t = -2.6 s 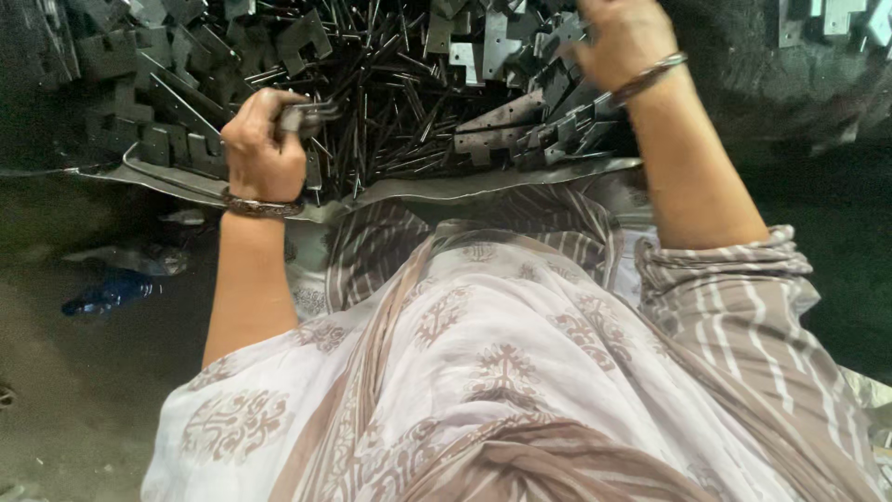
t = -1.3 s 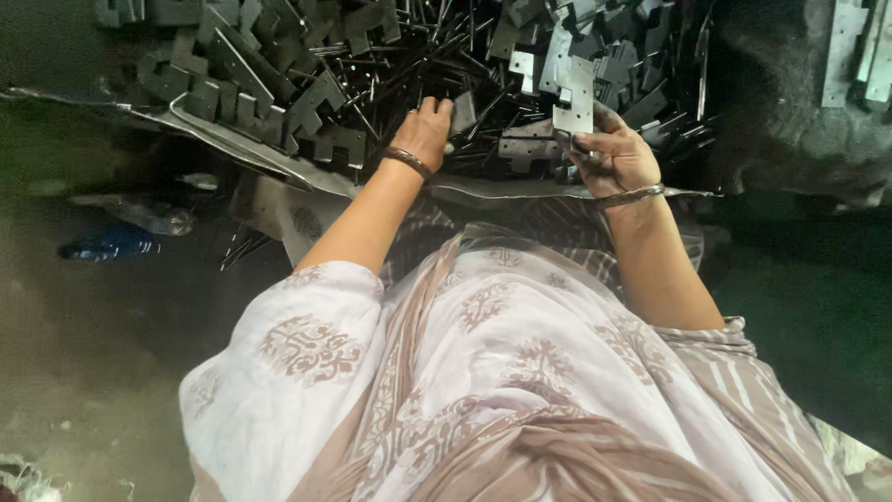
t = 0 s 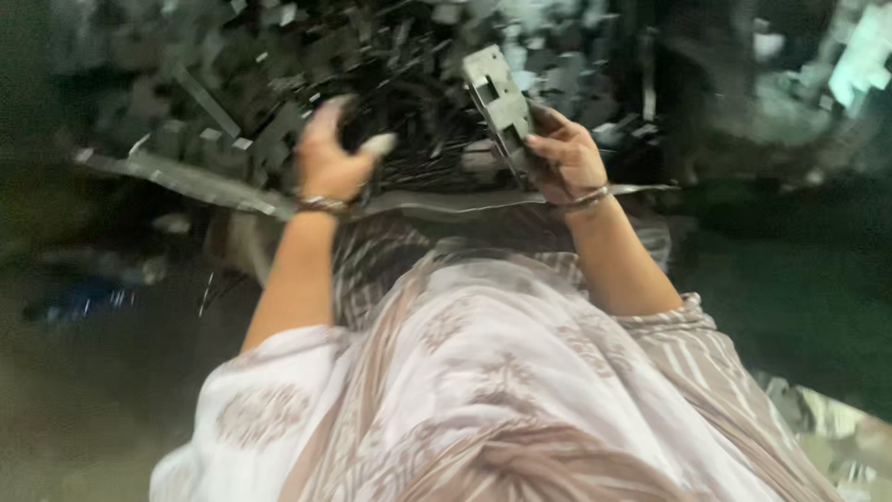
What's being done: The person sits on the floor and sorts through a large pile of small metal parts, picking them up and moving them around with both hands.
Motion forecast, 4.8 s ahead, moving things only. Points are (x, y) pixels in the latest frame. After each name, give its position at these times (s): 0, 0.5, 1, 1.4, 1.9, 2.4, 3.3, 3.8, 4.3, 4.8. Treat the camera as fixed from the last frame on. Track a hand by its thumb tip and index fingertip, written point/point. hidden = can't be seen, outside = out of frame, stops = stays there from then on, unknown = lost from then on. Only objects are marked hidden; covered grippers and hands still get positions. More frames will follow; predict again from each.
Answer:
notched steel hinge leaf: hidden hidden (302, 120) (432, 127) (353, 75) (395, 134) hidden hidden hidden hidden
notched steel hinge leaf: hidden hidden hidden (535, 106) (543, 85) (420, 160) hidden hidden hidden hidden
notched steel hinge leaf: hidden hidden hidden hidden hidden hidden hidden (166, 135) (356, 146) (363, 128)
notched steel hinge leaf: hidden hidden hidden hidden hidden hidden hidden hidden (562, 147) (536, 109)
left hand: (386, 146)/(349, 109) (314, 140)/(310, 121) (283, 66)/(296, 70) (408, 147)/(412, 94) (380, 90)/(388, 75) (407, 120)/(438, 126) (305, 165)/(310, 150) (89, 106)/(130, 81) (361, 151)/(363, 124) (348, 139)/(348, 126)
right hand: (535, 140)/(530, 106) (770, 52)/(778, 46) (491, 160)/(491, 150) (553, 92)/(554, 78) (554, 97)/(556, 59) (449, 204)/(411, 167) (788, 44)/(785, 46) (547, 177)/(544, 144) (581, 147)/(564, 126) (615, 96)/(595, 88)

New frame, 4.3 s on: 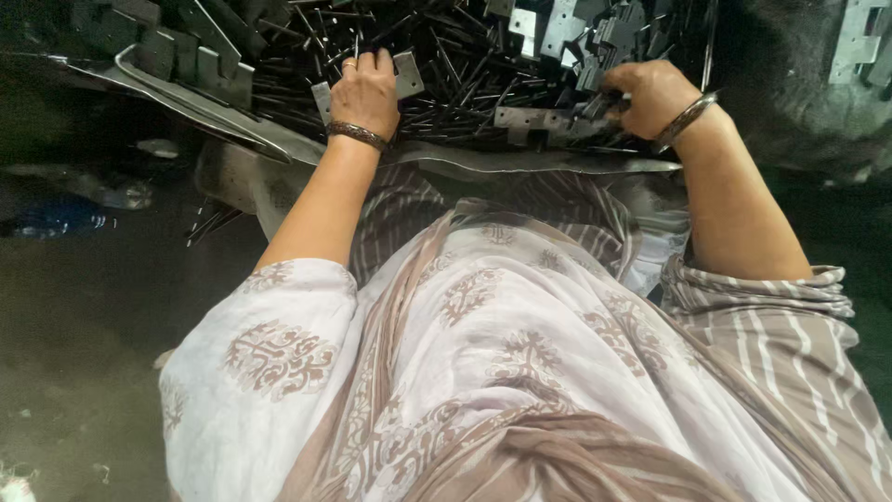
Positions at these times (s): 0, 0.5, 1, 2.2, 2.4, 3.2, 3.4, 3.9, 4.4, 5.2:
notched steel hinge leaf: (374, 85) (383, 64) (318, 76) (535, 70) (597, 38) hidden hidden hidden hidden hidden
notched steel hinge leaf: (599, 105) (577, 56) hidden hidden hidden hidden hidden hidden hidden hidden
notched steel hinge leaf: (531, 124) (531, 124) (531, 124) (528, 65) (627, 23) hidden hidden hidden hidden hidden
notched steel hinge leaf: hidden hidden hidden hidden hidden hidden hidden (271, 34) (372, 78) (447, 62)
notched steel hinge leaf: hidden hidden hidden hidden hidden hidden hidden (517, 117) (566, 96) (468, 60)
left hand: (379, 92)/(383, 60) (366, 76)/(366, 61) (305, 39)/(315, 29) (388, 73)/(349, 66) (310, 89)/(255, 75) (344, 72)/(323, 32) (350, 87)/(365, 56) (259, 3)/outside (350, 121)/(350, 78) (430, 80)/(425, 37)
right hand: (620, 107)/(605, 81) (671, 46)/(650, 34) (531, 106)/(499, 71) (567, 88)/(547, 42) (633, 68)/(623, 27) unknown

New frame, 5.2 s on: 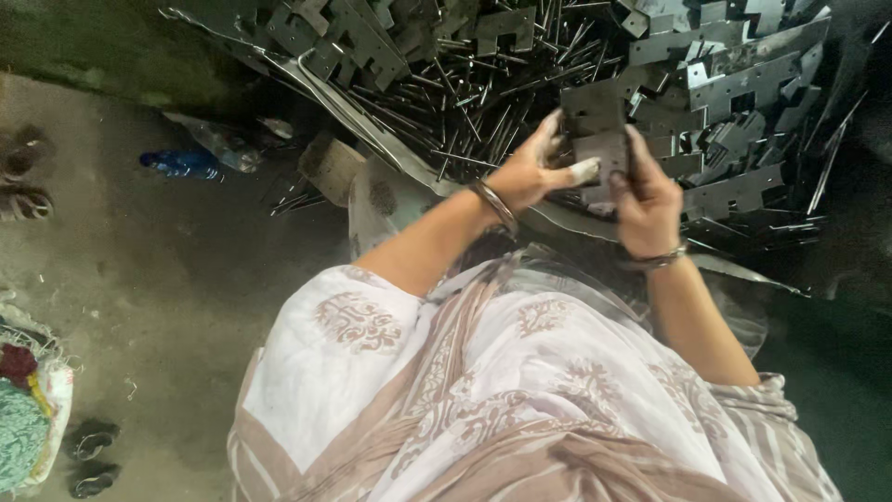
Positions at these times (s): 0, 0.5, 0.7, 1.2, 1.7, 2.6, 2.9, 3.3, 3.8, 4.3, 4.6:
notched steel hinge leaf: (588, 137) (688, 179) (727, 176) outside hidden hidden hidden hidden hidden hidden hidden
notched steel hinge leaf: (608, 139) (705, 178) (746, 177) outside hidden hidden hidden hidden hidden hidden hidden
notched steel hinge leaf: hidden hidden hidden (444, 61) (563, 92) (564, 151) (523, 93) (591, 155) (886, 115) hidden hidden
notched steel hinge leaf: hidden hidden hidden hidden hidden (732, 155) (779, 181) (633, 157) outside hidden hidden
notched steel hinge leaf: hidden hidden hidden hidden hidden hidden hidden hidden hidden (576, 91) (603, 89)
left hand: (567, 147)/(568, 110) (380, 49)/(319, 11) (363, 55)/(311, 13) (446, 73)/(444, 44) (564, 113)/(575, 90) (537, 157)/(548, 141) (552, 130)/(554, 114) (592, 135)/(618, 131) (586, 152)/(576, 107) (565, 55)/(587, 41) (612, 98)/(608, 68)
right hand: (610, 180)/(621, 128) (715, 217)/(712, 181) (752, 215)/(751, 177) outside (815, 156)/(832, 124) (765, 172)/(770, 165) (820, 182)/(836, 173) (645, 175)/(676, 119) (885, 141)/outside (771, 139)/(774, 113) (718, 179)/(713, 166)

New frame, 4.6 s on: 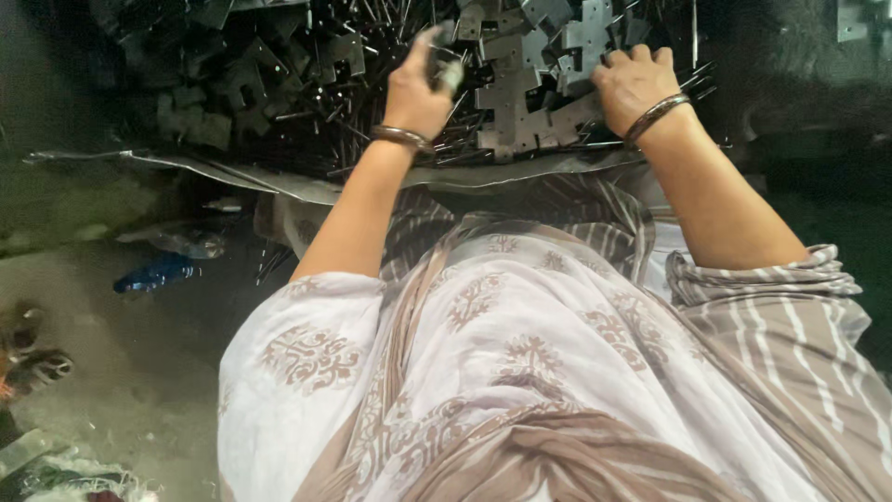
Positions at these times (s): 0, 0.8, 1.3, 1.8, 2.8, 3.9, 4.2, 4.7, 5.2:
notched steel hinge leaf: (443, 59) (313, 78) (489, 120) (617, 23) hidden hidden hidden hidden hidden
notched steel hinge leaf: hidden (633, 63) (523, 122) (639, 17) hidden hidden hidden hidden hidden
notched steel hinge leaf: hidden hidden hidden hidden (355, 58) (348, 66) (448, 89) (580, 46) hidden
notched steel hinge leaf: hidden hidden hidden hidden hidden (586, 44) (468, 102) (594, 36) hidden
left hand: (456, 66)/(440, 33) (351, 79)/(343, 67) (479, 103)/(513, 88) (405, 40)/(365, 0) (318, 46)/(317, 13) (361, 36)/(367, 29) (453, 67)/(489, 68) (279, 34)/(227, 31) (298, 45)/(248, 27)
right hand: (614, 97)/(605, 85) (651, 105)/(660, 68) (554, 145)/(527, 136) (650, 59)/(651, 14) (571, 40)/outside (592, 55)/(599, 2) (501, 125)/(477, 66) (621, 79)/(601, 29) outside

